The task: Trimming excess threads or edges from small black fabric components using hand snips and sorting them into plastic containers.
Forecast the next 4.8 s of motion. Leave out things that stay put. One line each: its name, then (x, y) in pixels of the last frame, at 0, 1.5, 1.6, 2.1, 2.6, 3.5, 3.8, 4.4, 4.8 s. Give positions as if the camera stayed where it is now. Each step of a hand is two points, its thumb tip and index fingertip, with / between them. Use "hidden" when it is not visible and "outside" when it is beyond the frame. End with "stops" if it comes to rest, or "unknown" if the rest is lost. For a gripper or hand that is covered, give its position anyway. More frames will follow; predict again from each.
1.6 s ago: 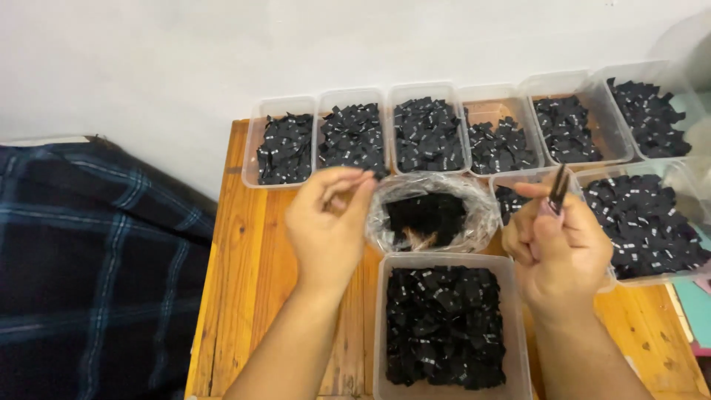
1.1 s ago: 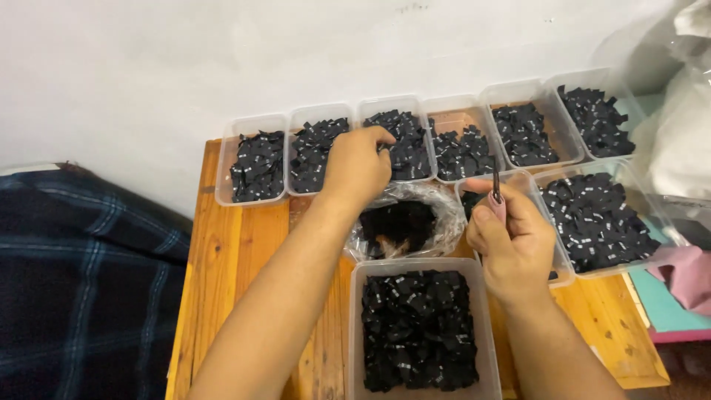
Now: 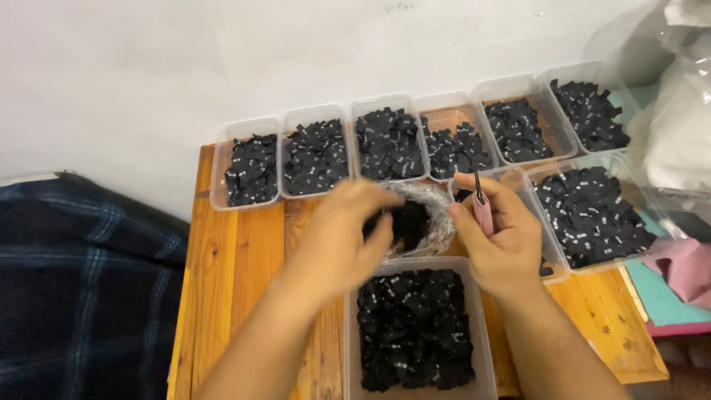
pink-handled thread snips: (481, 206) (466, 214) (461, 218) (437, 260) (433, 264) (435, 277) (442, 268) (446, 284) (462, 243)
small black fabric label: hidden hidden hidden (388, 289) (395, 295) (403, 283) (400, 278) (379, 273) (401, 254)
left hand: (384, 223)/(401, 206) (396, 330)/(388, 338) (398, 322)/(402, 319) (386, 302)/(387, 281) (394, 304)/(391, 291) (398, 278)/(404, 300) (388, 281)/(401, 271) (389, 280)/(378, 253) (413, 264)/(409, 221)
right hand: (459, 205)/(461, 176) (446, 211)/(434, 202) (440, 217)/(426, 209) (406, 270)/(402, 264) (406, 276)/(397, 269) (410, 294)/(412, 295) (416, 285)/(418, 287) (413, 308)/(422, 306) (422, 257)/(426, 248)

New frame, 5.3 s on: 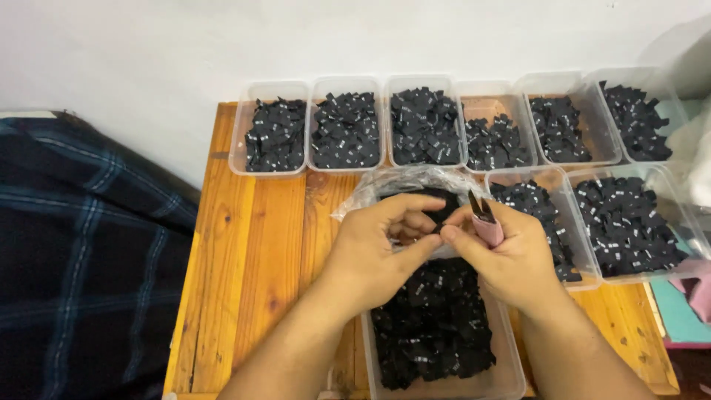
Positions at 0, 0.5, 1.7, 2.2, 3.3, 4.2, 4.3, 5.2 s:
pink-handled thread snips: (485, 223) (485, 212) (464, 227) stops
small black fabric label: (440, 229) (437, 215) (416, 202) (419, 205) (422, 208) stops
left hand: (439, 240)/(442, 207) (431, 219)/(436, 205) (415, 205)/(418, 205) (417, 208)/(419, 207) (421, 210)/(420, 210) (426, 212)/(428, 208) stops
right hand: (449, 230)/(451, 237) (452, 215)/(449, 212) (460, 231)/(451, 220) (458, 233)/(450, 223) (458, 233)/(452, 229) stops

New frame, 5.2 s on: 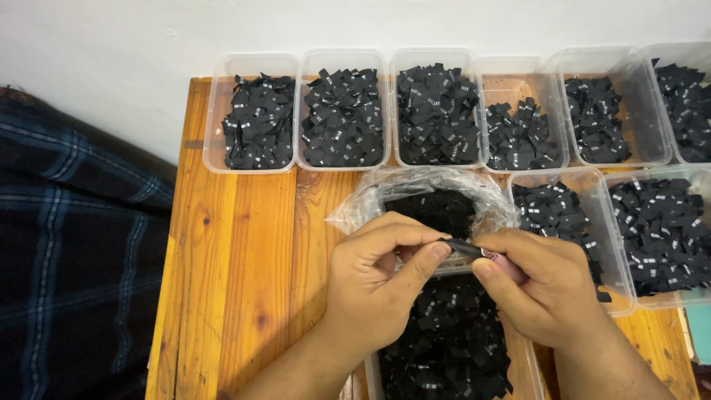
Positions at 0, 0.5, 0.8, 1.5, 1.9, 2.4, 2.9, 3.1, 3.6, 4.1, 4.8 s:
pink-handled thread snips: (487, 256) (491, 253) (490, 254) (492, 259) (490, 258) (504, 248) (505, 246) (503, 247) (517, 264) (521, 264) (523, 264)
small black fabric label: (443, 241) (446, 240) (445, 240) (451, 245) (452, 245) (430, 232) (442, 239) (441, 235) (468, 260) stops
left hand: (446, 246)/(449, 241) (446, 245)/(451, 239) (444, 245)/(452, 240) (448, 251)/(454, 247) (451, 252)/(456, 248) (434, 241)/(430, 227) (436, 244)/(430, 242) (434, 243)/(444, 226) (463, 263)/(469, 255) (458, 259)/(466, 252) (463, 261)/(467, 258)
right hand: (481, 260)/(472, 251) (488, 258)/(481, 247) (485, 260)/(478, 246) (480, 263)/(474, 251) (482, 262)/(475, 255) (496, 253)/(488, 233) (497, 252)/(485, 233) (495, 257)/(484, 231) (477, 264)/(482, 259) (481, 261)/(485, 259) (481, 258)/(483, 254)

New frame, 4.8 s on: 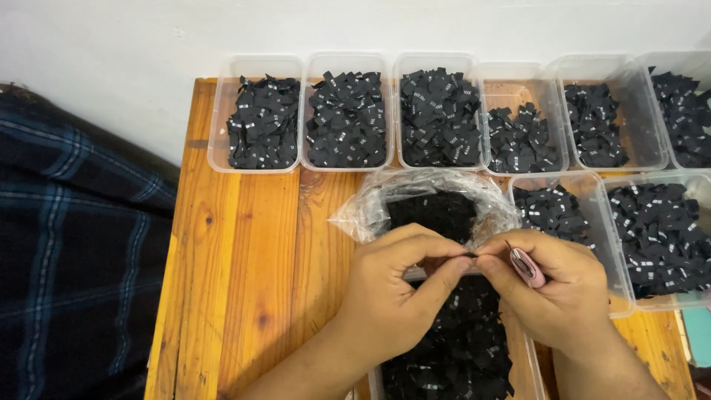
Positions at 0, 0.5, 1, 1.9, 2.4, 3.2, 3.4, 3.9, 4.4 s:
pink-handled thread snips: (524, 264) (498, 259) (495, 259) (497, 258) (497, 259) (499, 264) stops
small black fabric label: (471, 256) (446, 241) (447, 243) (450, 243) (456, 246) (458, 251) stops
left hand: (467, 259)/(471, 257) (440, 244)/(445, 239) (445, 248)/(448, 243) (448, 247)/(452, 242) (454, 251)/(458, 243) (457, 257)/(462, 251) stops
right hand: (483, 258)/(484, 255) (487, 266)/(474, 240) (483, 268)/(472, 247) (491, 265)/(475, 247) (487, 268)/(473, 247) (484, 271)/(473, 245) (485, 272)/(472, 247) (485, 273)/(472, 250) (486, 271)/(475, 252)

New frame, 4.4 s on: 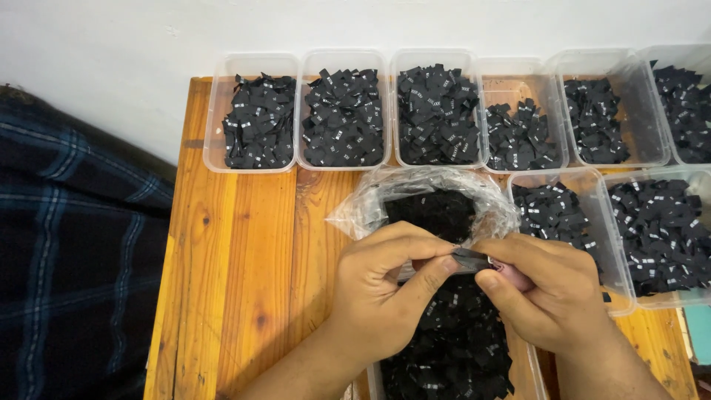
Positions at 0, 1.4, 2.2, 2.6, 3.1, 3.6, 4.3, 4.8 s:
pink-handled thread snips: (495, 264) (495, 266) (491, 259) (518, 246) (520, 259) (605, 215) (602, 231) (565, 240)
small black fabric label: (454, 253) (456, 258) (455, 253) (450, 244) (472, 266) hidden hidden hidden
left hand: (455, 258)/(462, 252) (461, 261)/(467, 261) (456, 259)/(457, 260) (447, 256)/(457, 235) (473, 281)/(474, 231) (466, 361)/(472, 350) (436, 329)/(452, 331) (407, 328)/(427, 335)
right hand: (484, 271)/(474, 251) (481, 274)/(474, 254) (479, 264)/(472, 259) (506, 258)/(489, 227) (483, 258)/(483, 257) (573, 224)/(567, 224) (565, 244)/(557, 230) (530, 248)/(526, 227)

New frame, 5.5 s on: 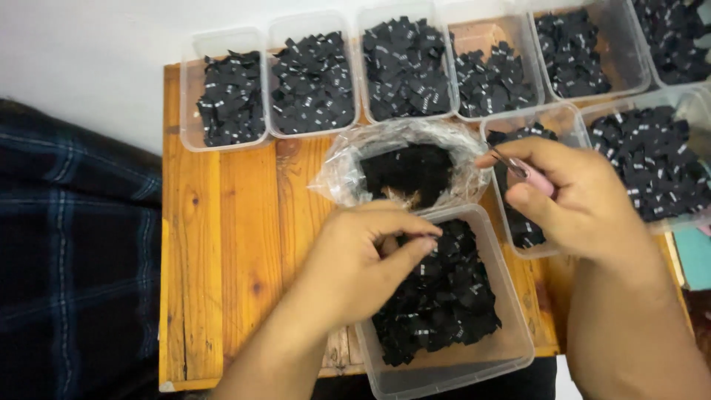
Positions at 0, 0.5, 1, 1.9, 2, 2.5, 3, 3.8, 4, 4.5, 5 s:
pink-handled thread snips: (524, 173) (482, 202) (467, 208) (470, 214) stops
small black fabric label: (430, 237) (419, 204) (409, 200) (412, 203) (413, 203) (412, 206) stops
left hand: (432, 242)/(441, 236) (416, 212)/(422, 205) (406, 205)/(408, 195) (406, 209)/(410, 199) (405, 209)/(410, 199) (409, 211)/(411, 203) (411, 215)/(414, 207) (409, 213)/(413, 207) (409, 213)/(413, 207) (412, 215)/(415, 204) (414, 218)/(416, 206)
right hand: (513, 188)/(481, 164) (470, 213)/(464, 179) (456, 221)/(452, 186) (456, 224)/(456, 194) (456, 224)/(456, 193) (455, 225)/(454, 195) stops

